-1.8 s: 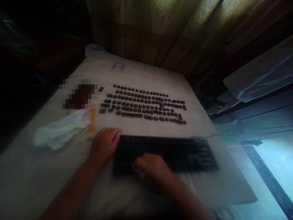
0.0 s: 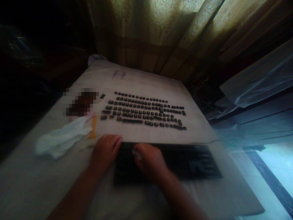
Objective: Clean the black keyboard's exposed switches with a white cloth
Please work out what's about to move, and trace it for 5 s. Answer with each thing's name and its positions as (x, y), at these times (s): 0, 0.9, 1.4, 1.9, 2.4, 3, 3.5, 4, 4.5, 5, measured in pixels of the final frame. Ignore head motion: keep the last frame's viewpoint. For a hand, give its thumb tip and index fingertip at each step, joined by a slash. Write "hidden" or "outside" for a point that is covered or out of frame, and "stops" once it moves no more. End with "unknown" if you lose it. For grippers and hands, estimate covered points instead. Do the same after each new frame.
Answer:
small crumpled white wipe: (137, 154) (134, 161) (136, 165) (137, 170) (135, 176) (137, 188) (128, 184) (136, 161) (128, 165) (130, 156)
right hand: (138, 155)/(133, 151) (134, 161)/(129, 157) (137, 166)/(131, 161) (137, 172)/(130, 167) (135, 175)/(128, 173) (138, 186)/(131, 184) (128, 182)/(122, 180) (135, 163)/(130, 160) (129, 162)/(125, 162) (128, 158)/(124, 154)

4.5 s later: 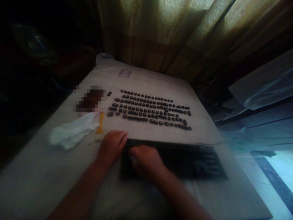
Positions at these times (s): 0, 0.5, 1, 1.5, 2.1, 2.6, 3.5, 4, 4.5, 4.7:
black keyboard: (172, 160) (172, 160) (173, 161) (173, 160) (168, 159) (157, 157) (145, 152) (144, 151) (152, 150) (155, 149)
small crumpled white wipe: (133, 160) (135, 152) (133, 155) (132, 153) (192, 145) (221, 159) (215, 155) (217, 140) (192, 133) (158, 138)
left hand: (126, 136)/(128, 136) (125, 135)/(127, 135) (127, 137)/(128, 137) (127, 138)/(128, 137) (126, 136)/(127, 136) (124, 141)/(124, 141) (114, 135)/(115, 134) unknown
right hand: (134, 157)/(130, 157) (134, 153)/(130, 149) (134, 154)/(130, 152) (133, 149)/(129, 149) (189, 139)/(189, 138) (213, 154)/(209, 152) (210, 153)/(206, 150) (212, 138)/(207, 138) (194, 136)/(189, 128) (165, 143)/(163, 125)

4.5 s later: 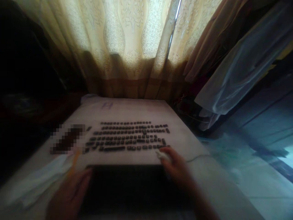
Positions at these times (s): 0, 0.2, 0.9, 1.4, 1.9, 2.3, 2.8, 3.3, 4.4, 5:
small crumpled white wipe: (161, 156) (129, 169) hidden hidden (13, 205) hidden hidden hidden hidden hidden
large white cloth: (39, 182) (39, 182) (38, 190) (44, 187) outside (32, 186) (52, 188) (50, 189) (18, 182) (31, 190)
pink packet: (66, 155) (66, 155) (66, 155) (66, 155) (66, 155) (66, 155) (66, 155) (63, 159) (38, 148) (47, 167)
right hand: (162, 159)/(159, 151) (131, 175)/(127, 154) (114, 190)/(108, 186) (105, 195)/(99, 195) (96, 197)/(87, 204) (92, 189)/(86, 195) (82, 169)/(78, 171) (73, 176)/(75, 178) (106, 167)/(97, 166) (115, 171)/(110, 169)

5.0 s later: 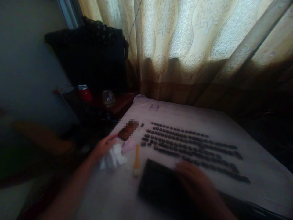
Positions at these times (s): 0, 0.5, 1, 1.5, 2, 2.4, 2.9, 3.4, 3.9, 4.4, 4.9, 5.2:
large white cloth: (113, 158) (114, 155) (124, 170) (110, 164) (108, 165) (120, 169) stops
small piece of white cloth: hidden hidden hidden (164, 148) (181, 159) (191, 161) (208, 173) (233, 194) (256, 210) outside (204, 198) (210, 202)
pink packet: (129, 147) (129, 147) (129, 147) (129, 147) (129, 147) (126, 145) (113, 138) (127, 147) stops
left hand: (118, 141)/(119, 137) (110, 148)/(110, 148) (126, 151)/(125, 154) (110, 149)/(108, 153) (110, 148)/(110, 146) (120, 148)/(122, 143) (111, 138)/(113, 135) (125, 148)/(126, 145) (133, 153)/(133, 146) (224, 209)/(224, 202) (201, 195)/(198, 194) (208, 201)/(209, 200)
right hand: (182, 175)/(173, 170) (182, 180)/(173, 174) (132, 166)/(127, 155) (166, 143)/(167, 152) (179, 152)/(179, 152) (183, 154)/(183, 152) (207, 165)/(197, 162) (235, 177)/(220, 172) (264, 189)/(241, 182) (232, 202)/(203, 175) (210, 203)/(203, 205) (216, 205)/(210, 204)

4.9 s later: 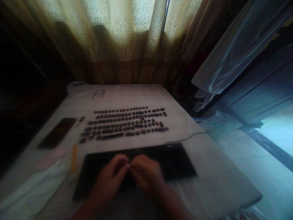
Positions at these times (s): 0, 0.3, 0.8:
small piece of white cloth: (130, 166) (134, 165) (135, 170)
left hand: (127, 165)/(128, 164) (132, 166)/(135, 164) (131, 165)/(131, 174)
right hand: (132, 168)/(129, 172) (137, 166)/(134, 167) (133, 171)/(131, 170)

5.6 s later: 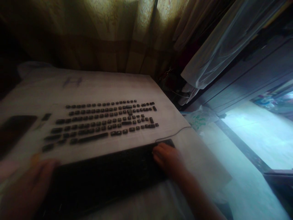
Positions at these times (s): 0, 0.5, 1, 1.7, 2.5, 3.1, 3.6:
black keyboard: hidden hidden hidden (116, 182) (122, 178) stops
right hand: (156, 152)/(154, 155) (157, 153)/(154, 155) (156, 154)/(153, 155) (158, 151)/(155, 152) (155, 160)/(152, 158) (150, 169)/(145, 169) (152, 169)/(148, 169)

